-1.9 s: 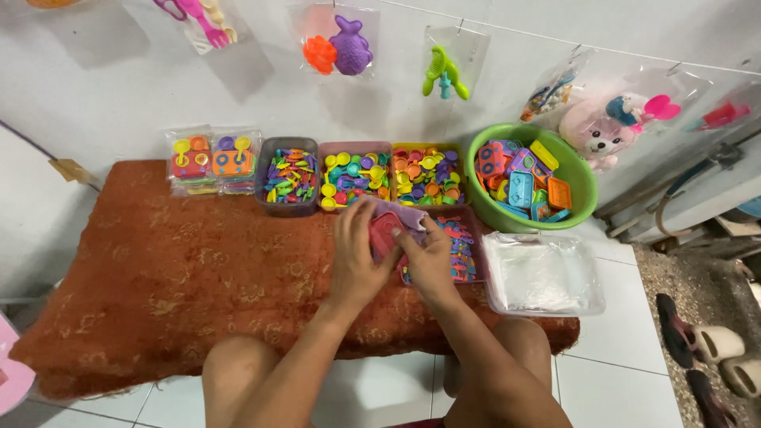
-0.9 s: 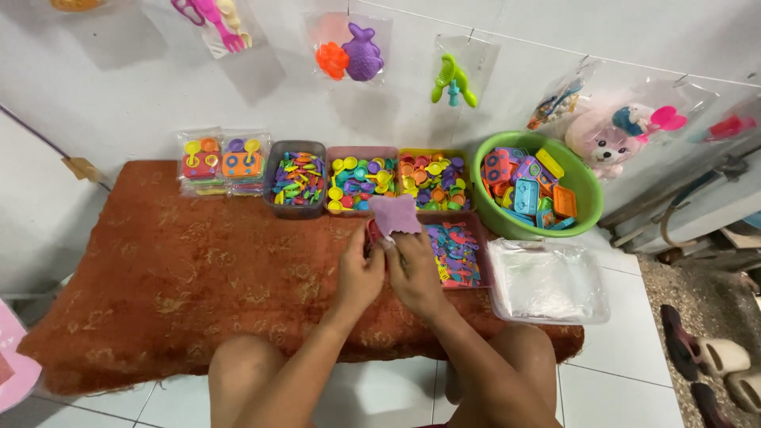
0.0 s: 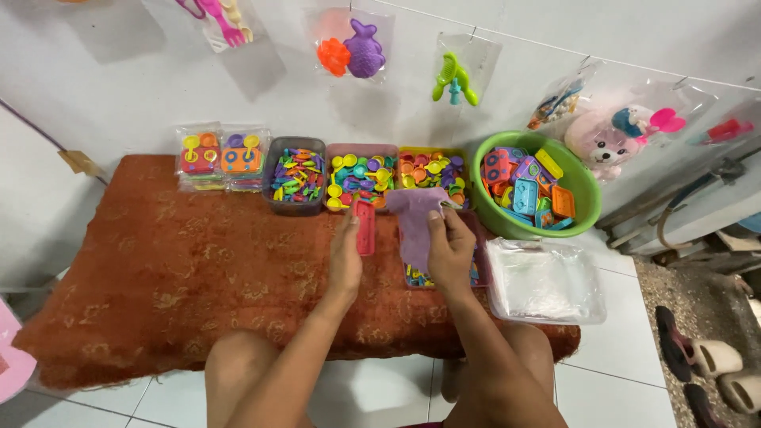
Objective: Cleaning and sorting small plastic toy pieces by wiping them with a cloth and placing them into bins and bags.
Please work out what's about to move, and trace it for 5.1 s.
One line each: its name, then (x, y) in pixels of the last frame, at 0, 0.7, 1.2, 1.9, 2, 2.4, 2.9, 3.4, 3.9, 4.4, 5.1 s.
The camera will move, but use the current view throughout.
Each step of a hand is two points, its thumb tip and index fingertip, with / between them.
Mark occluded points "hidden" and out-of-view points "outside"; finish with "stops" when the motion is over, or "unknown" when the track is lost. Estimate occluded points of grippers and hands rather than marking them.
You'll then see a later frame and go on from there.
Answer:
red plastic toy stove piece: (364, 227) (379, 236) (375, 234) (366, 232) (369, 233) (366, 233) (368, 232) (364, 228) (365, 223) (373, 227) (357, 234)
purple and white cloth: (416, 221) (393, 237) (389, 236) (384, 235) (388, 235) (384, 240) (387, 247) (374, 281) (375, 253) (381, 259) (392, 234)
left hand: (357, 218)/(358, 198) (379, 228)/(391, 235) (376, 224)/(384, 215) (356, 218)/(357, 199) (361, 224)/(367, 205) (355, 223)/(362, 198) (355, 222)/(362, 203) (359, 229)/(357, 202) (360, 222)/(366, 202) (372, 224)/(375, 195) (343, 221)/(353, 209)
right hand: (435, 215)/(427, 234) (393, 244)/(384, 237) (397, 242)/(386, 232) (389, 255)/(376, 244) (386, 261)/(373, 249) (390, 255)/(381, 249) (394, 254)/(383, 247) (379, 269)/(369, 257) (377, 271)/(365, 260) (368, 264)/(379, 265) (382, 257)/(388, 248)

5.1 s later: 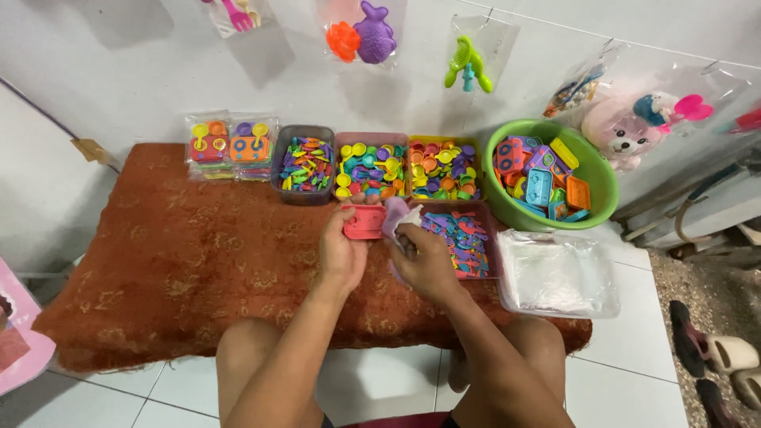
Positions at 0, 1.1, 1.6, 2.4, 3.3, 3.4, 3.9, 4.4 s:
purple and white cloth: (400, 224) (375, 237) (387, 246) (391, 229) (384, 243) (384, 244) (378, 259) (378, 259)
left hand: (350, 209)/(360, 197) (345, 211)/(361, 206) (382, 220)/(382, 218) (365, 211)/(363, 184) (367, 220)/(365, 193) (365, 221)/(364, 195) (374, 222)/(382, 191) (364, 211)/(376, 194)
right hand: (389, 246)/(395, 238) (373, 268)/(368, 250) (378, 256)/(385, 254) (381, 261)/(381, 253) (379, 265)/(377, 256) (378, 265)/(374, 259) (382, 254)/(378, 243) (393, 254)/(380, 244)

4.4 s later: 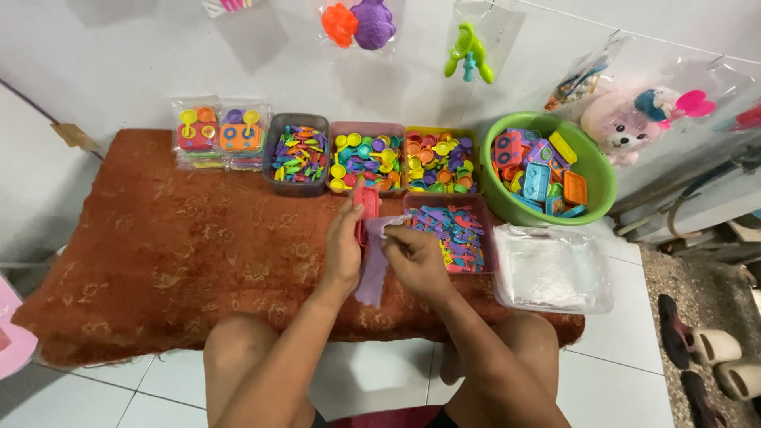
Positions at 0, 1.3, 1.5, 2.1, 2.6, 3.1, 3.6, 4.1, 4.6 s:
red plastic toy stove piece: (367, 210) (378, 240) (383, 227) (371, 218) (371, 228) (371, 229) (366, 223) (362, 218) (368, 214)
purple and white cloth: (376, 252) (397, 217) (398, 217) (402, 227) (390, 234) (393, 235) (388, 237) (391, 239) (374, 261)
left hand: (362, 203)/(375, 185) (377, 219)/(389, 215) (390, 212)/(404, 217) (348, 188)/(380, 192) (373, 196)/(388, 218) (380, 194)/(375, 227) (364, 193)/(388, 189) (354, 191)/(371, 191) (357, 191)/(375, 200)
right hand: (391, 247)/(379, 237) (397, 236)/(386, 220) (401, 230)/(392, 214) (419, 230)/(410, 219) (404, 246)/(388, 246) (402, 251)/(385, 246) (393, 258)/(379, 240) (413, 240)/(401, 223) (379, 250)/(385, 244)

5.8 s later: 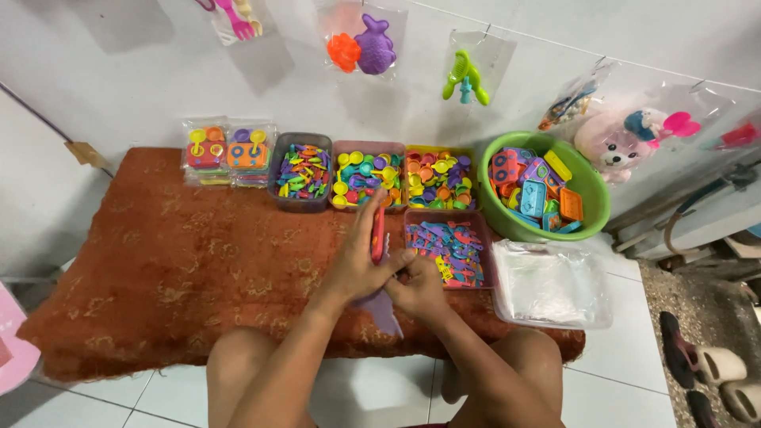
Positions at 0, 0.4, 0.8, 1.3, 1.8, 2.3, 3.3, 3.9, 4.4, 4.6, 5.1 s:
red plastic toy stove piece: (378, 232) (364, 227) (363, 226) (364, 227) (365, 228) (356, 220) (351, 227) (350, 228) (351, 245) stops
purple and white cloth: (378, 300) (373, 283) (365, 287) (363, 283) (375, 282) (371, 252) (370, 253) (391, 236) (368, 239) (370, 241) (364, 234)
left hand: (415, 256)/(382, 191) (382, 231)/(378, 204) (373, 222)/(375, 207) (369, 219)/(377, 209) (392, 245)/(368, 205) (366, 212)/(368, 223) (338, 200)/(349, 222) (342, 199)/(350, 224) (355, 209)/(359, 228) (354, 206)/(359, 231) (340, 199)/(354, 222)
right hand: (382, 274)/(394, 285) (373, 278)/(374, 268) (369, 280)/(365, 271) (367, 282)/(364, 272) (375, 268)/(369, 266) (373, 275)/(363, 258) (373, 271)/(366, 259) (399, 242)/(399, 231) (377, 281)/(360, 256) (378, 278)/(362, 251) (381, 276)/(362, 249)

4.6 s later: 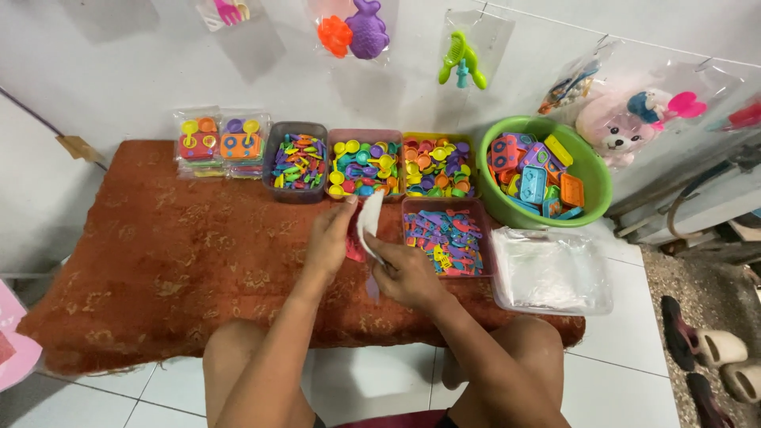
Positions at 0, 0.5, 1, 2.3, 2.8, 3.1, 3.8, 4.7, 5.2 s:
red plastic toy stove piece: (354, 234) (350, 233) (357, 235) (356, 216) (364, 222) (359, 223) (354, 226) (371, 216) (369, 243)
purple and white cloth: (370, 228) (364, 221) (370, 229) (396, 218) (386, 248) (376, 229) (368, 238) (383, 249) (381, 234)
left hand: (354, 193)/(359, 218) (340, 186)/(354, 209) (360, 199)/(369, 221) (358, 203)/(364, 184) (356, 203)/(377, 194) (351, 190)/(373, 211) (354, 190)/(364, 224) (370, 202)/(380, 230) (383, 206)/(382, 239)
right hand: (379, 266)/(362, 239) (381, 263)/(362, 236) (387, 255)/(368, 234) (395, 229)/(394, 228) (376, 244)/(385, 237) (386, 249)/(382, 241) (380, 266)/(369, 253) (369, 259)/(377, 254) (392, 256)/(377, 245)

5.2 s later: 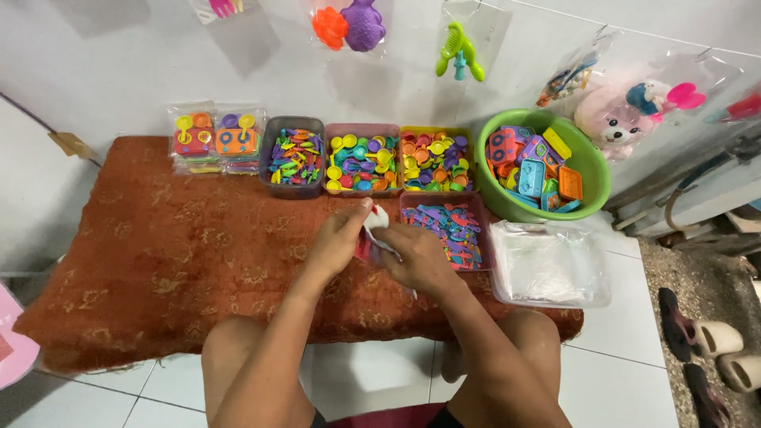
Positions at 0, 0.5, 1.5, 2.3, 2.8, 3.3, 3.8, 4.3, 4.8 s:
red plastic toy stove piece: (364, 238) (360, 231) (364, 232) (357, 236) (359, 234) (366, 211) (351, 208) (349, 216) (361, 219)
purple and white cloth: (376, 228) (382, 232) (378, 235) (371, 226) (378, 231) (377, 249) (365, 258) (367, 261) (393, 211)
left hand: (376, 200)/(376, 234) (358, 192)/(363, 229) (361, 198)/(375, 237) (357, 188)/(361, 231) (361, 197)/(360, 237) (371, 203)/(376, 207) (362, 200)/(367, 209) (342, 186)/(363, 200) (363, 204)/(359, 211)
right hand: (387, 250)/(372, 239) (382, 247)/(373, 230) (379, 249)/(367, 233) (380, 248)/(365, 231) (385, 238)/(373, 220) (377, 241)/(381, 238) (361, 256)/(369, 254) (374, 244)/(369, 239) (404, 221)/(400, 203)

